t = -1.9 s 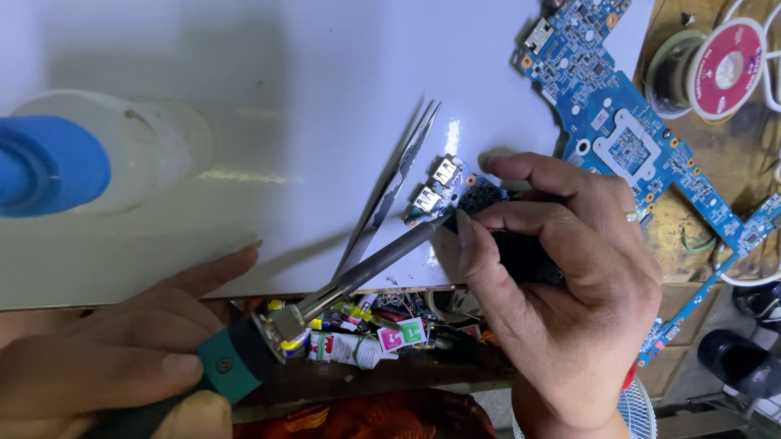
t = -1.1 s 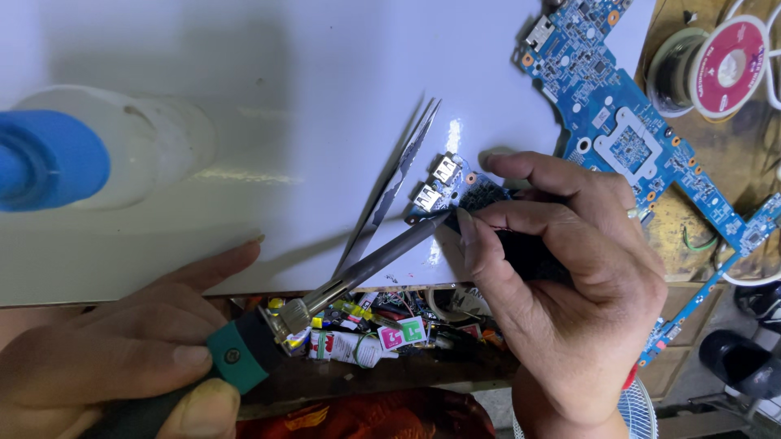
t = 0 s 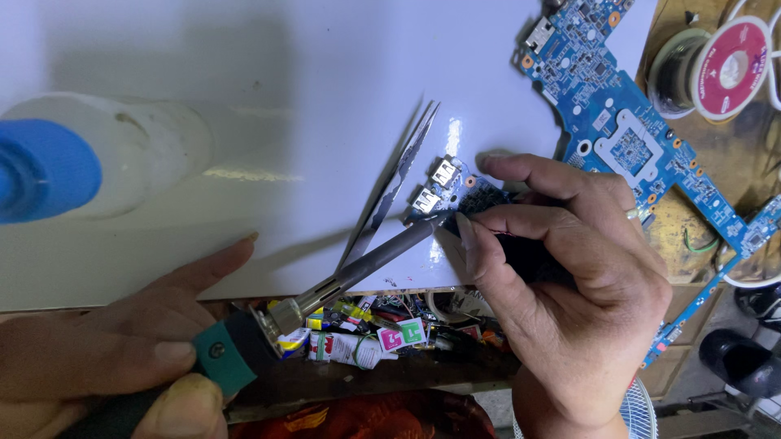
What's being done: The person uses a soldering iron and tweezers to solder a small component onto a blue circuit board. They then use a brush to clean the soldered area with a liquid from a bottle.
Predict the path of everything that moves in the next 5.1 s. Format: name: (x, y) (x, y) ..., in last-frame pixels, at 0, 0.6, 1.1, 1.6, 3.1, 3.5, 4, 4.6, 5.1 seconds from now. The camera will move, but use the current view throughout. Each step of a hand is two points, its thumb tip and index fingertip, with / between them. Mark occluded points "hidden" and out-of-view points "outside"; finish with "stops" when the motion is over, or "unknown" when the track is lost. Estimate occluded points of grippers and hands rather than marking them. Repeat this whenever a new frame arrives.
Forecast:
green and black soldering iron: (249, 338) (251, 336) (251, 338) (255, 345) (226, 337) (226, 337) (247, 357) (236, 356) (239, 353)
thin red jumper wire: (498, 232) (502, 231) (501, 232) hidden hidden hidden hidden (476, 222) (489, 222)
left hand: (185, 334)/(230, 253) (180, 349)/(249, 268) (192, 341)/(267, 303) (224, 361)/(200, 332) (176, 396)/(152, 344) (182, 393)/(153, 343) (162, 388)/(181, 371) (153, 388)/(165, 368) (186, 376)/(170, 360)
right hand: (463, 232)/(484, 215) (465, 230)/(486, 213) (464, 231)/(485, 214) (463, 230)/(483, 208) (485, 230)/(494, 208) (491, 218)/(499, 210) (486, 200)/(500, 191) (497, 233)/(511, 206) (508, 217)/(524, 223)

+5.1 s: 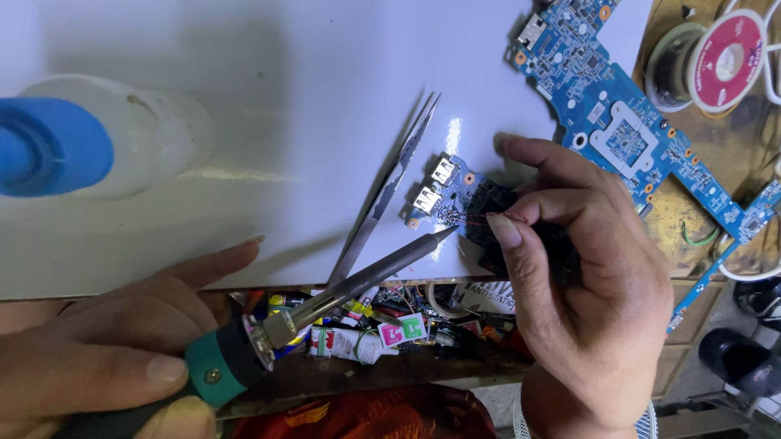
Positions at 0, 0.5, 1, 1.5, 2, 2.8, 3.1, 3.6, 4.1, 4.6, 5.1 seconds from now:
green and black soldering iron: (242, 350) (246, 350) (207, 327) (176, 315) (149, 365) (159, 355) (172, 351) (193, 337) (200, 338) (212, 339) (186, 330)
thin red jumper wire: (483, 217) (480, 217) (532, 237) stops
left hand: (190, 372)/(175, 355) (200, 382)/(181, 342) (137, 330)/(149, 362) (61, 350)/(74, 308) (36, 411)/(27, 372) (93, 366)/(87, 359) (107, 370)/(100, 354) (102, 380)/(103, 331) (98, 381)/(103, 332) (137, 369)/(131, 312) (87, 373)/(97, 320)
right hand: (503, 214)/(519, 219) (501, 226)/(511, 208) (601, 259)/(619, 229) outside/(524, 424) outside/(383, 416) (376, 390)/(376, 376) (378, 398)/(381, 384) (385, 406)/(390, 388) (388, 400)/(394, 381) (411, 389)/(410, 383) (522, 311)/(577, 307)

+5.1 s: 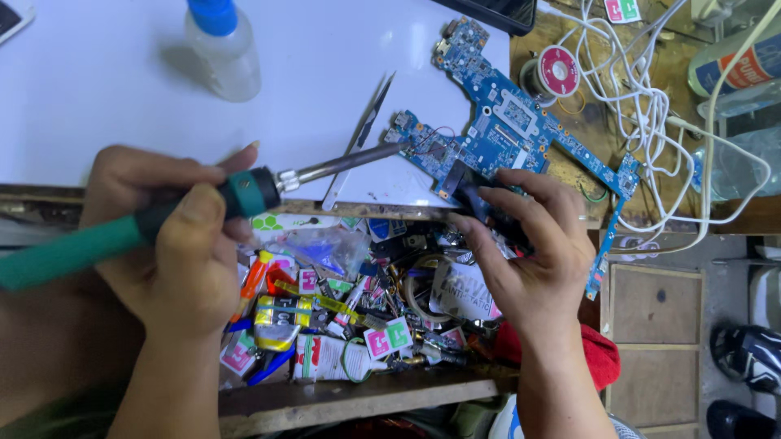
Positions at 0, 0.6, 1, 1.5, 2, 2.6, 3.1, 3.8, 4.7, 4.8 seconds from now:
green and black soldering iron: (250, 193) (258, 230) (244, 218) (215, 242) (194, 294) (205, 307) (214, 305) (233, 319) (279, 254) (279, 253)
left hand: (204, 191)/(201, 189) (202, 247)/(200, 236) (190, 225)/(174, 217) (156, 238)/(154, 235) (136, 281)/(169, 290) (156, 286)/(188, 291) (156, 288)/(188, 292) (167, 307)/(185, 308) (252, 260)/(221, 231) (253, 257)/(222, 230)
right hand: (466, 223)/(492, 197) (449, 219)/(463, 189) (462, 225)/(478, 186) (461, 215)/(481, 191) (449, 229)/(459, 206) (443, 229)/(450, 205) (434, 258)/(445, 219) (421, 260)/(437, 209) (420, 266)/(432, 212) (420, 266)/(432, 212)

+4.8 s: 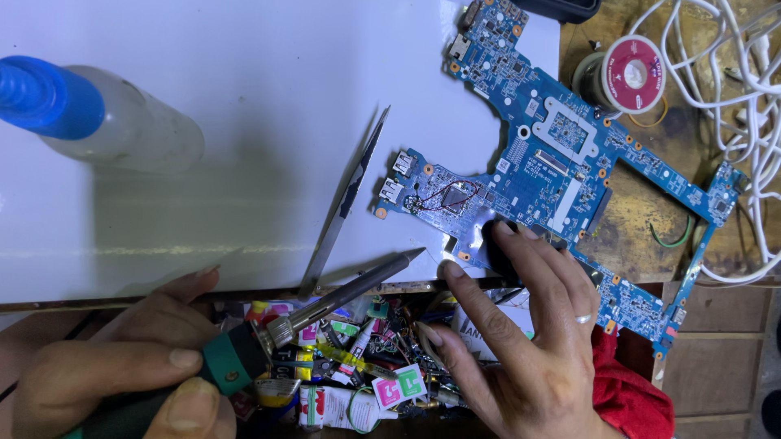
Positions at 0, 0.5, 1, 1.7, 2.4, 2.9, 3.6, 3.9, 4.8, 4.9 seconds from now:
green and black soldering iron: (249, 351) (251, 351) (251, 352) (249, 353) (178, 342) (181, 308) (129, 305) (148, 297) (197, 361) (193, 368)
left hand: (214, 362)/(167, 338) (213, 362)/(172, 341) (213, 361)/(173, 337) (212, 363)/(172, 343) (118, 337)/(150, 354) (102, 302)/(133, 278) (31, 351)/(86, 332) (47, 332)/(90, 308) (116, 384)/(127, 366) (125, 367)/(139, 375)
right hand: (433, 333)/(449, 274) (431, 332)/(451, 273) (431, 336)/(452, 273) (430, 339)/(449, 276) (440, 324)/(472, 273) (460, 298)/(493, 254) (461, 298)/(495, 245) (447, 290)/(482, 214) stops

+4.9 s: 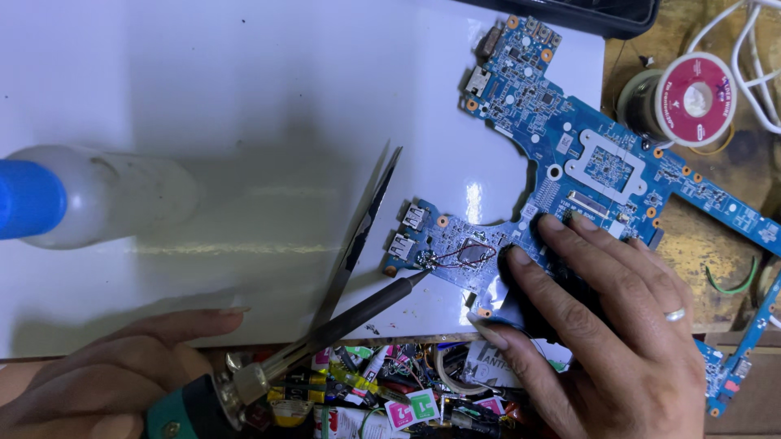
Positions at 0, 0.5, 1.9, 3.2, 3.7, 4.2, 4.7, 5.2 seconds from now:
left hand: (151, 400)/(165, 407) (144, 402)/(171, 407) (116, 429)/(124, 421) (126, 438)/(142, 426) (129, 437)/(141, 428) (126, 431)/(138, 423) (131, 436)/(145, 418) (124, 434)/(139, 421)

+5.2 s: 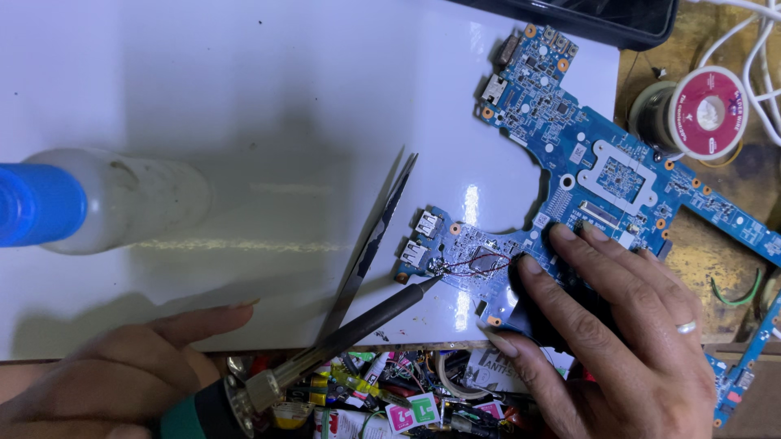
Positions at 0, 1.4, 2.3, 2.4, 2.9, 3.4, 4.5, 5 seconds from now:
left hand: (128, 435)/(144, 423) outside/(161, 431) outside/(144, 422) outside/(146, 421) (132, 436)/(152, 428) (123, 432)/(136, 422) (123, 435)/(145, 428) (133, 435)/(156, 424)

